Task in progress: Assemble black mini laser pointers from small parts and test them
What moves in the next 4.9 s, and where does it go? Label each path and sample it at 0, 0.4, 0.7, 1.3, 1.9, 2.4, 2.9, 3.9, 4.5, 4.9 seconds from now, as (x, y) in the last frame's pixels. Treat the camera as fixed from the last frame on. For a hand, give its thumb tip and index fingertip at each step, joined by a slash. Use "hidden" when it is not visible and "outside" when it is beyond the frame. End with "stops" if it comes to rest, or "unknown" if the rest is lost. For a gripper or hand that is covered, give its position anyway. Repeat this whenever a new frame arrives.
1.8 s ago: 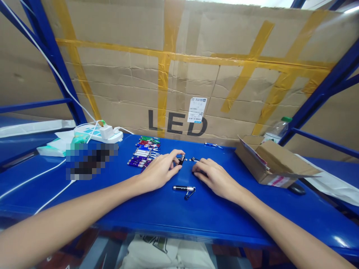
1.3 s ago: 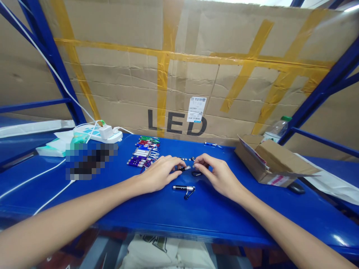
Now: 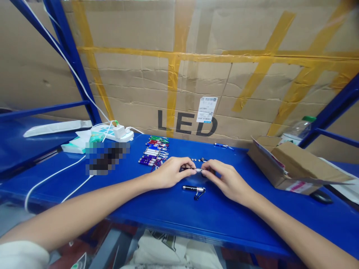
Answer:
right hand: (204, 171)/(203, 174) (200, 171)/(204, 176) (201, 168)/(202, 172) (202, 171)/(204, 179) (201, 169)/(204, 179) (201, 169)/(200, 171) (202, 169)/(203, 173) (201, 173)/(203, 174) (201, 172)/(203, 181) (203, 172)/(207, 181)

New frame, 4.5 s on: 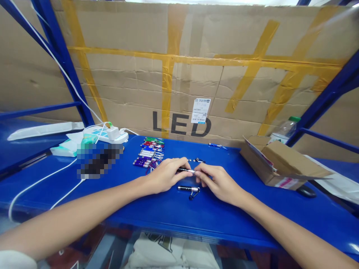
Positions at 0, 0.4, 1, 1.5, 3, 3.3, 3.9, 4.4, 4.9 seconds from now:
silver end cap with black lanyard: (195, 173) (196, 174) (199, 174) (199, 167) (196, 174) (196, 175) (195, 171) (194, 170) (195, 173)
left hand: (193, 172)/(190, 173) (192, 175)/(190, 175) (189, 166)/(187, 164) (189, 166)/(189, 165) (193, 173)/(196, 171) stops
right hand: (195, 171)/(198, 181) (197, 171)/(202, 180) (204, 174)/(202, 173) (203, 166)/(202, 169) (195, 177)/(192, 177) (195, 177)/(192, 179) (196, 173)/(190, 175) (195, 174)/(188, 171) (195, 175)/(192, 181)

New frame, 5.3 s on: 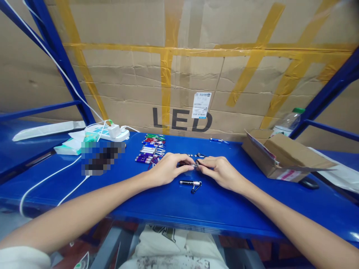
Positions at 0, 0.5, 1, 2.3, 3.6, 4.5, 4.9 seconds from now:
black laser pointer barrel: (187, 164) (187, 165) (188, 164) (186, 173) (185, 179) stops
silver end cap with black lanyard: (196, 165) (197, 164) (199, 163) (198, 175) (200, 179) stops
black laser pointer barrel: hidden hidden hidden (182, 155) (184, 161) (187, 165) (187, 166)
small silver button battery: hidden hidden hidden (191, 155) hidden (198, 162) (196, 163)
left hand: (194, 167)/(196, 166) (195, 170)/(195, 167) (196, 168)/(195, 165) (192, 176)/(190, 173) (186, 164)/(188, 161) (192, 173)/(193, 167) (192, 172)/(193, 169)
right hand: (198, 166)/(196, 173) (197, 165)/(196, 174) (200, 165)/(197, 174) (200, 168)/(204, 176) (200, 165)/(199, 167) (198, 162)/(199, 163) (198, 162)/(196, 158)

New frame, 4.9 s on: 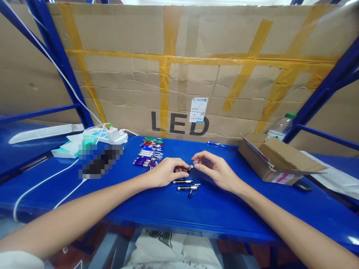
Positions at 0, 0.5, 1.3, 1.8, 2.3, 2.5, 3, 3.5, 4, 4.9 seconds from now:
black laser pointer barrel: (185, 169) (184, 171) (186, 171) (186, 168) (187, 166) (185, 169) (182, 158) (184, 162) (185, 166) (184, 171)
left hand: (189, 175)/(190, 172) (191, 177)/(191, 174) (192, 175)/(193, 173) (189, 170)/(194, 168) (184, 168)/(189, 166) (184, 167)/(190, 169) (180, 160)/(183, 159) (184, 165)/(185, 163) (187, 171)/(188, 167) (192, 179)/(190, 174)
right hand: (195, 165)/(193, 162) (192, 168)/(192, 168) (194, 172)/(194, 172) (199, 160)/(196, 162) (200, 163)/(196, 164) (198, 165)/(195, 168) (194, 174)/(187, 173) (195, 172)/(196, 175) (196, 167)/(196, 165) (192, 170)/(192, 168)

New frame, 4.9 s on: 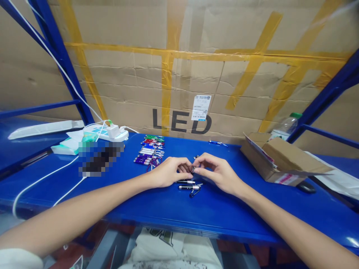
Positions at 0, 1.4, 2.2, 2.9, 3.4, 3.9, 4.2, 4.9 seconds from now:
small silver button battery: hidden (195, 161) (199, 167) (198, 169) (194, 166) (194, 168) hidden hidden
left hand: (194, 178)/(192, 173) (193, 170)/(194, 168) stops
right hand: (194, 170)/(194, 168) (199, 159)/(198, 158) (201, 167)/(199, 170) (201, 170)/(199, 171) (197, 166)/(195, 166) (196, 168)/(194, 168) (199, 162)/(196, 161) (198, 167)/(193, 159)

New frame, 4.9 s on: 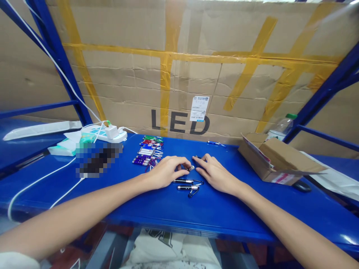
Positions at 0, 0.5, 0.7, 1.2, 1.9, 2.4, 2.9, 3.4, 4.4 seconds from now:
small silver button battery: (193, 158) (196, 166) (197, 169) (197, 163) (194, 167) (192, 172) hidden hidden hidden
right hand: (197, 168)/(191, 159) (199, 166)/(197, 169) (199, 169)/(201, 173) (199, 162)/(201, 164) (194, 169)/(193, 167) (192, 172)/(196, 170) (196, 165)/(196, 166) (201, 164)/(194, 158) (198, 162)/(197, 164)

